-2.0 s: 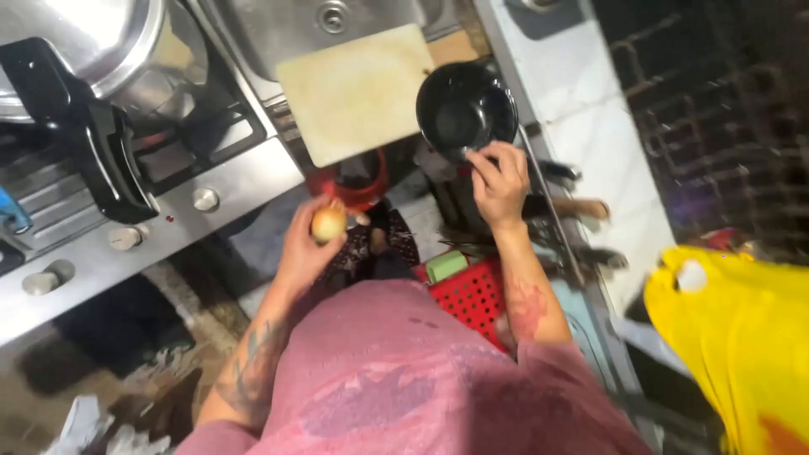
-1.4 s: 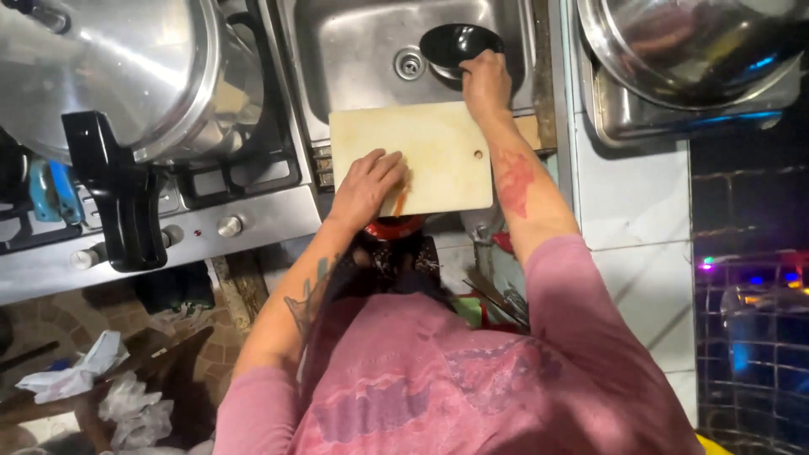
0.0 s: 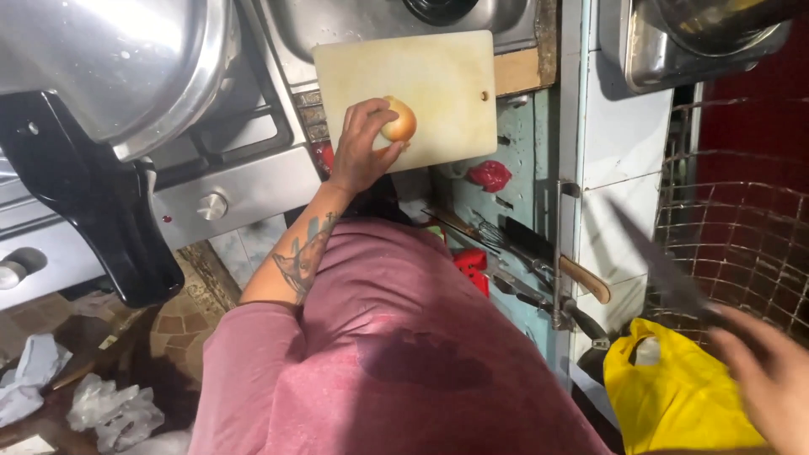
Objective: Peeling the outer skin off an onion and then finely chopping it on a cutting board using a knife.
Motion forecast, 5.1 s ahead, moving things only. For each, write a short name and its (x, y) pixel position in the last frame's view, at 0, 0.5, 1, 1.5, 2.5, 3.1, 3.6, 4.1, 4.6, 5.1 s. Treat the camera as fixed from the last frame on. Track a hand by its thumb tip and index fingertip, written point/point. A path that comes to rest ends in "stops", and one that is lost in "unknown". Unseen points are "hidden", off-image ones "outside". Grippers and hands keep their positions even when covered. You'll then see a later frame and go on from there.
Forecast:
large kitchen knife: (676, 281) (482, 123) (442, 148) (434, 141) (416, 118) (443, 129) (444, 127) (482, 111) (475, 127) (454, 96)
onion with orange skin: (397, 121) (409, 117) (411, 115) (414, 113) (421, 102) (457, 92) (457, 92) (453, 103) (455, 113) (450, 111)
pale onion half: hidden hidden hidden hidden hidden (391, 121) (387, 120) (366, 116) stops
left hand: (405, 141)/(395, 118) (412, 137)/(404, 116) (416, 133)/(412, 114) (418, 130)/(414, 108) (420, 123)/(412, 98) (389, 143)/(391, 107) (402, 138)/(391, 95) (437, 121)/(436, 81) (450, 126)/(439, 89) (451, 123)/(433, 87)
right hand: (718, 331)/(715, 307) (490, 170)/(492, 167) (466, 194)/(472, 192) (458, 189)/(467, 188) (443, 171)/(441, 161) (455, 172)/(463, 170) (464, 166)/(470, 165) (487, 154)/(494, 145) (488, 165)/(494, 164) (476, 146)/(471, 137)

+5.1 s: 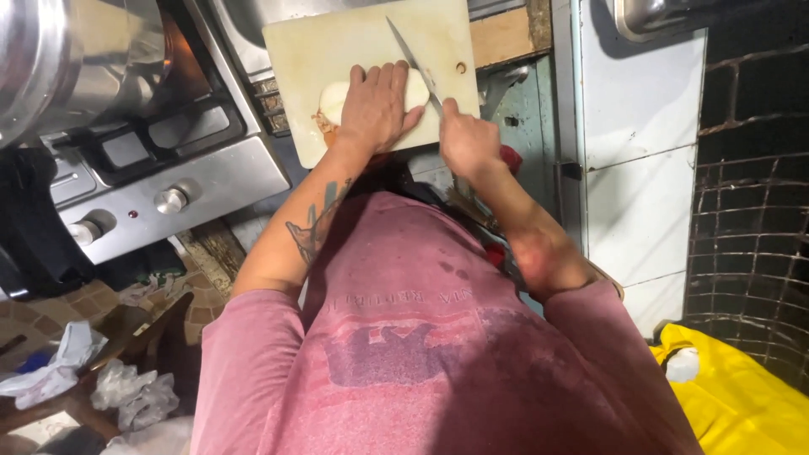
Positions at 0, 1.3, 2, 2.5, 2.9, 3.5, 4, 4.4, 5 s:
large kitchen knife: (421, 73) (461, 48) (440, 37) (454, 104) (437, 90) (584, 140) (581, 159) (408, 138) (376, 120)
onion with orange skin: (410, 90) (439, 145) (427, 87) (419, 93) (417, 92) (400, 88) stops
pale onion half: (335, 102) (335, 102) (335, 102) (335, 102) (335, 102) (335, 102) (335, 102) (346, 106) (352, 105)
left hand: (423, 105)/(400, 66) (425, 175)/(411, 119) (416, 117)/(418, 76) (406, 107)/(419, 77) (406, 106)/(419, 76) (462, 85)/(466, 88) (463, 45)/(481, 31) (351, 131)/(333, 83) (364, 123)/(339, 88)
right hand: (456, 130)/(451, 120) (469, 176)/(467, 170) (452, 81)/(460, 48) (473, 155)/(481, 148) (466, 151)/(461, 141) (544, 191)/(552, 175) (545, 207)/(539, 206) (440, 179)/(448, 179) (422, 161)/(424, 152)

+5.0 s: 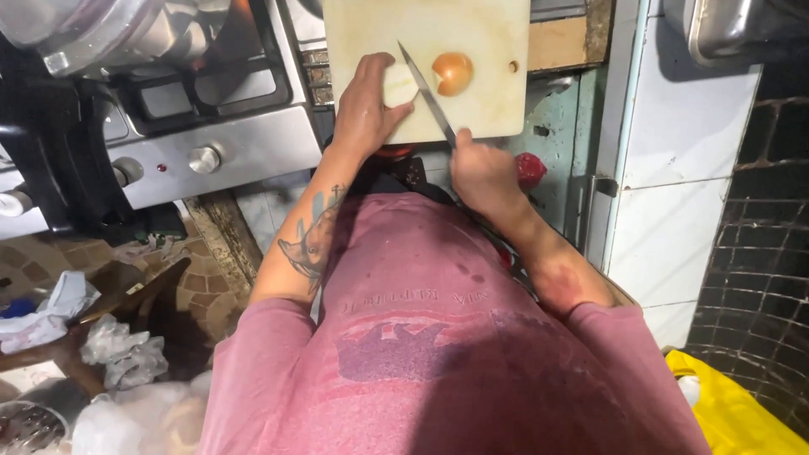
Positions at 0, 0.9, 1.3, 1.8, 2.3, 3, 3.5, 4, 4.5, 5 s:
large kitchen knife: (431, 101) (484, 16) (492, 30) (414, 114) (420, 121) (453, 123) (491, 26) (488, 35) stops
pale onion half: (398, 85) (388, 89) (382, 88) (378, 99) (379, 99) (375, 96) (355, 91) stops
onion skin scraps: hidden hidden (416, 79) (402, 94) (408, 102) (408, 102) (435, 88) (511, 195) (513, 154) hidden
left hand: (410, 105)/(393, 64) (395, 115)/(389, 64) (394, 106)/(386, 65) (382, 118)/(375, 87) (381, 114)/(376, 83) (389, 113)/(373, 62) (415, 85)/(408, 86) (488, 212)/(505, 189) (461, 92)/(450, 42) (457, 100)/(456, 56)
right hand: (461, 151)/(465, 143) (478, 78)/(485, 46) (519, 82)/(513, 44) (444, 160)/(455, 155) (455, 164)/(465, 159) (489, 166)/(498, 164) (502, 81)/(510, 46) (495, 180)/(481, 179) (525, 142)/(510, 141) (481, 112)/(484, 91)

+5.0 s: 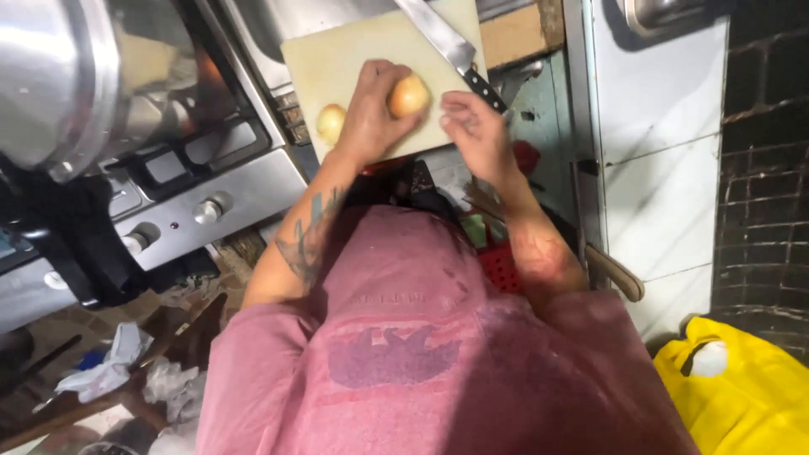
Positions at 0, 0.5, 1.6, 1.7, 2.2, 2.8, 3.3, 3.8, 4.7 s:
large kitchen knife: (449, 44) (449, 44) (356, 82) (348, 82) (364, 86) (332, 101) (394, 74) (376, 85) (468, 33)
onion with orange skin: (407, 96) (340, 145) (351, 144) (350, 144) (340, 141) (348, 148) (332, 125) (374, 115) (376, 109)
left hand: (420, 113)/(409, 73) (360, 169)/(330, 120) (365, 173)/(348, 113) (365, 172)/(346, 113) (357, 173)/(333, 107) (358, 177)/(341, 126) (348, 152)/(325, 90) (390, 131)/(382, 97) (375, 113)/(369, 90)
right hand: (444, 120)/(444, 99) (381, 158)/(377, 124) (365, 132)/(381, 124) (364, 132)/(380, 128) (376, 134)/(386, 130) (353, 146)/(372, 142) (403, 130)/(416, 128) (391, 129)/(402, 123) (464, 85)/(478, 81)

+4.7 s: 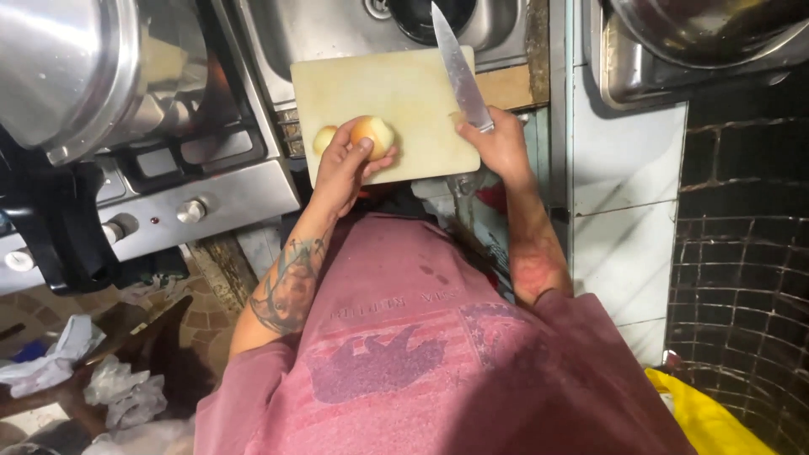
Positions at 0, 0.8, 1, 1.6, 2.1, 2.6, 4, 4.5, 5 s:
large kitchen knife: (464, 82) (454, 85) (463, 79) (421, 98) (419, 96) (422, 99) (424, 97) (421, 95) (418, 91)
onion with orange skin: (372, 136) (360, 129) (366, 128) (394, 129) (397, 128) (400, 126) (396, 126) stops
left hand: (369, 140)/(367, 119) (359, 136)/(357, 109) (365, 135)/(361, 108) (389, 135)/(392, 111) (392, 135)/(395, 110) (395, 135)/(398, 109) (389, 126)/(398, 107) (390, 128)/(398, 108) (385, 124)/(393, 103)
right hand: (455, 127)/(468, 125) (442, 135)/(457, 134) (448, 139)/(463, 125) (404, 154)/(426, 140) (405, 143)/(422, 136) (416, 139)/(422, 134) (412, 152)/(428, 134) (409, 146)/(428, 137) (404, 145)/(420, 136)

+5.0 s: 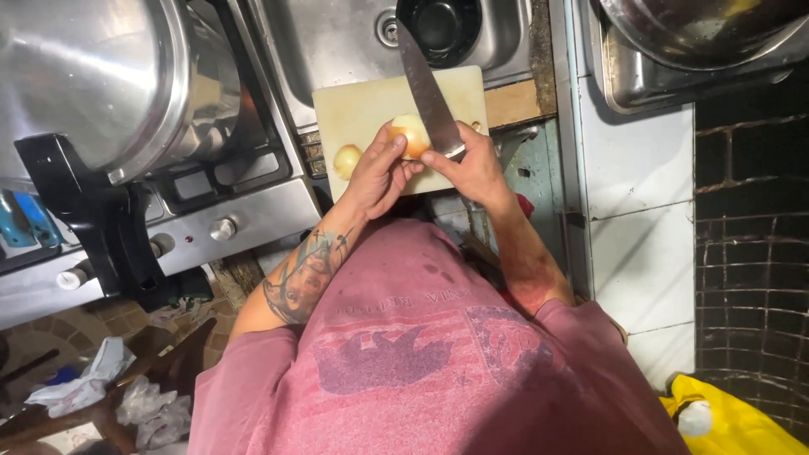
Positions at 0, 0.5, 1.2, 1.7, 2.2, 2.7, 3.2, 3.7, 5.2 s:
large kitchen knife: (432, 104) (426, 109) (469, 88) (431, 100) (429, 101) (426, 109) (462, 95) (431, 105) (445, 98)
left hand: (402, 136)/(408, 117) (402, 135)/(396, 113) (380, 124)/(390, 116) (396, 128)/(406, 117) (399, 130)/(410, 117) (407, 132)/(412, 120) (393, 124)/(410, 106) (405, 122)/(420, 99) (428, 154)/(436, 120)
right hand: (421, 153)/(436, 145) (420, 143)/(433, 156) (456, 148)/(473, 132) (422, 148)/(447, 143) (427, 142)/(445, 144) (431, 142)/(446, 150) (453, 136)/(474, 134) (432, 135)/(446, 142) (436, 144)/(456, 132)

